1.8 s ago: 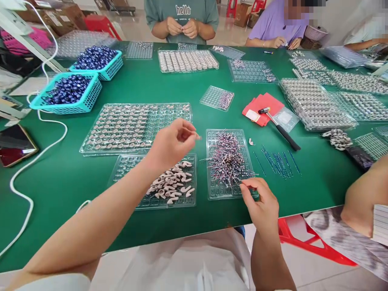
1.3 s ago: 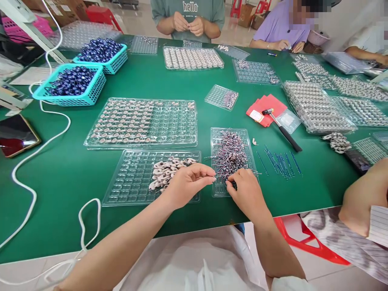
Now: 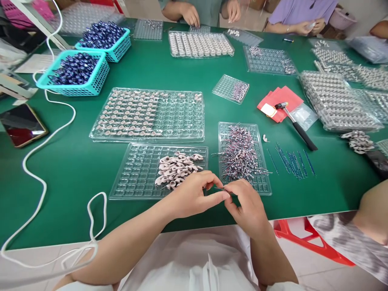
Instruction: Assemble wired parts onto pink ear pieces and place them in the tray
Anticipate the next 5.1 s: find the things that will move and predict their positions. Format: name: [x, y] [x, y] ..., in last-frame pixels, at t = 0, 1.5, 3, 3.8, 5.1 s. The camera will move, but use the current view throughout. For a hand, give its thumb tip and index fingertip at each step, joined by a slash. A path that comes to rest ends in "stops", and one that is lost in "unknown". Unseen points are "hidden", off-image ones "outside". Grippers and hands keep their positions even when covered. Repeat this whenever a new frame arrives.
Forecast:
pink ear piece: hidden hidden [225, 190] [219, 181] [223, 179]
small wired part: [224, 189] [228, 192] [230, 191] [233, 184] [233, 183]
left hand: [227, 193]/[222, 193] [228, 188]/[224, 195] [227, 189]/[221, 195] [224, 180]/[229, 177] [226, 184]/[226, 179]
right hand: [227, 193]/[222, 191] [232, 191]/[230, 194] [240, 191]/[237, 194] [243, 187]/[242, 187] [241, 189]/[241, 188]

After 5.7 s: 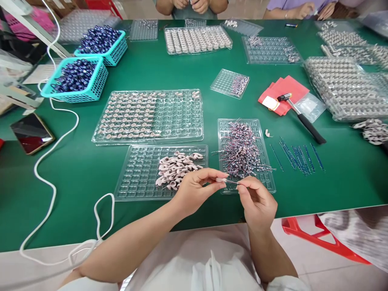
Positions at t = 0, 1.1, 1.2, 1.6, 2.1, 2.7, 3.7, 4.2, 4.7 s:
pink ear piece: [222, 180] [224, 181] [224, 180] [224, 182] [225, 185] [227, 188] [227, 182] [199, 168] [173, 91]
small wired part: [232, 183] [228, 184] [228, 182] [228, 184] [229, 186] [230, 189] [231, 182] [201, 169] hidden
left hand: [226, 184]/[227, 178] [221, 181]/[229, 182] [221, 181]/[229, 180] [222, 183]/[229, 181] [224, 185]/[232, 183] [224, 186]/[234, 187] [227, 189]/[230, 182] [197, 168]/[197, 169] [176, 96]/[175, 92]
right hand: [240, 187]/[239, 186] [230, 186]/[227, 186] [230, 186]/[228, 182] [232, 189]/[230, 186] [231, 190]/[229, 187] [232, 192]/[231, 188] [235, 185]/[234, 190] [231, 189]/[228, 186] [229, 191]/[226, 190]

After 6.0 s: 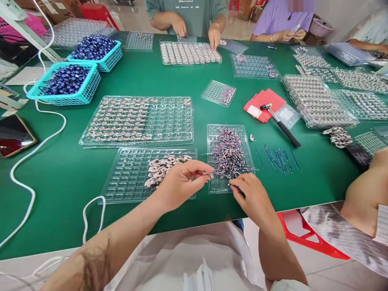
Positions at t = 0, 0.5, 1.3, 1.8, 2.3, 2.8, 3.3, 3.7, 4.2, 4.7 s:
pink ear piece: [210, 175] [208, 178] [216, 187] [214, 187] [209, 191] [208, 189] [209, 187] stops
small wired part: hidden [227, 183] [221, 185] [217, 186] [212, 192] [211, 189] [212, 186] [215, 186] stops
left hand: [209, 177]/[214, 174] [210, 180]/[213, 177] [217, 192]/[218, 189] [213, 189]/[215, 191] [210, 194]/[212, 197] [210, 191]/[208, 194] [210, 188]/[206, 191] stops
right hand: [234, 185]/[228, 184] [228, 183]/[226, 187] [223, 182]/[222, 185] [219, 189]/[218, 184] [218, 195]/[209, 192] [215, 192]/[212, 192] [215, 190]/[212, 189] [221, 188]/[219, 190] [222, 187]/[221, 189] [223, 187]/[222, 189]

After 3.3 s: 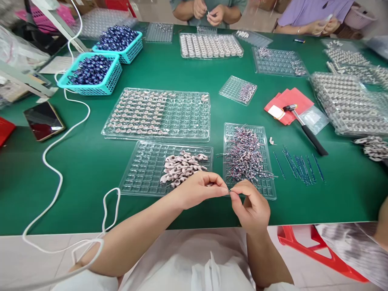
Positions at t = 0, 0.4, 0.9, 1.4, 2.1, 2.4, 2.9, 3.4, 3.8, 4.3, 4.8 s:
pink ear piece: [227, 191] [229, 191] [230, 191] [230, 192] [225, 183] [229, 182] stops
small wired part: [230, 191] [233, 191] [235, 192] [235, 192] [237, 185] stops
left hand: [230, 193]/[225, 195] [231, 193]/[227, 195] [234, 192]/[227, 197] [233, 194]/[227, 198] [229, 185]/[233, 184] [229, 182]/[232, 179] [234, 187]/[236, 185] [235, 194]/[234, 188] [234, 192]/[233, 187] stops
right hand: [232, 195]/[231, 194] [239, 193]/[238, 195] [240, 192]/[240, 195] [242, 192]/[240, 194] [246, 188]/[245, 188] [246, 188]/[245, 188] [245, 192]/[245, 191] stops

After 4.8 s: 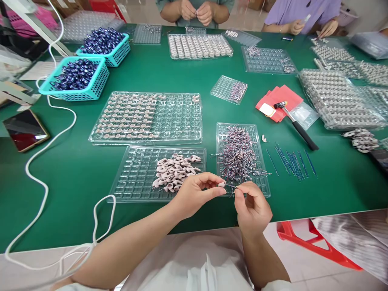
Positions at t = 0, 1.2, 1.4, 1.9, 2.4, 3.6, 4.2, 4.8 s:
left hand: [226, 191]/[224, 186] [219, 184]/[227, 184] [219, 186]/[226, 186] [221, 187]/[226, 185] [221, 187]/[226, 187] [223, 191]/[228, 191] [224, 192]/[229, 194] [223, 193]/[229, 195]
right hand: [237, 191]/[237, 191] [229, 189]/[226, 187] [227, 190]/[224, 186] [230, 191]/[229, 189] [229, 191]/[226, 188] [228, 194]/[226, 191] stops

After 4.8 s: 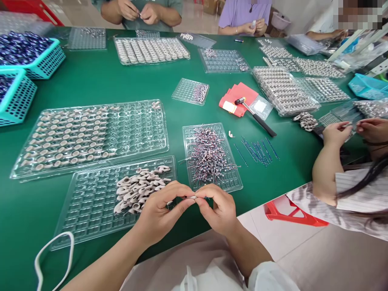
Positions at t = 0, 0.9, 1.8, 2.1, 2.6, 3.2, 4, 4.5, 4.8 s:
pink ear piece: [192, 197] [191, 191] [113, 179] [106, 179] [165, 203] [182, 208] [180, 209] [147, 185] [121, 172]
small wired part: [195, 197] [194, 191] hidden hidden [169, 204] [186, 208] [182, 208] hidden hidden
left hand: [191, 199]/[196, 200] [191, 195]/[194, 192] [112, 181]/[113, 178] [107, 179]/[109, 180] [162, 205]/[163, 202] [178, 211]/[184, 206] [174, 211]/[183, 207] [143, 189]/[146, 184] [123, 171]/[120, 174]
right hand: [199, 199]/[195, 199] [201, 198]/[195, 191] [215, 192]/[214, 184] [211, 191]/[212, 182] [196, 207]/[190, 201] [192, 209]/[185, 208] [190, 209]/[181, 208] [195, 202]/[189, 188] [202, 197]/[199, 187]

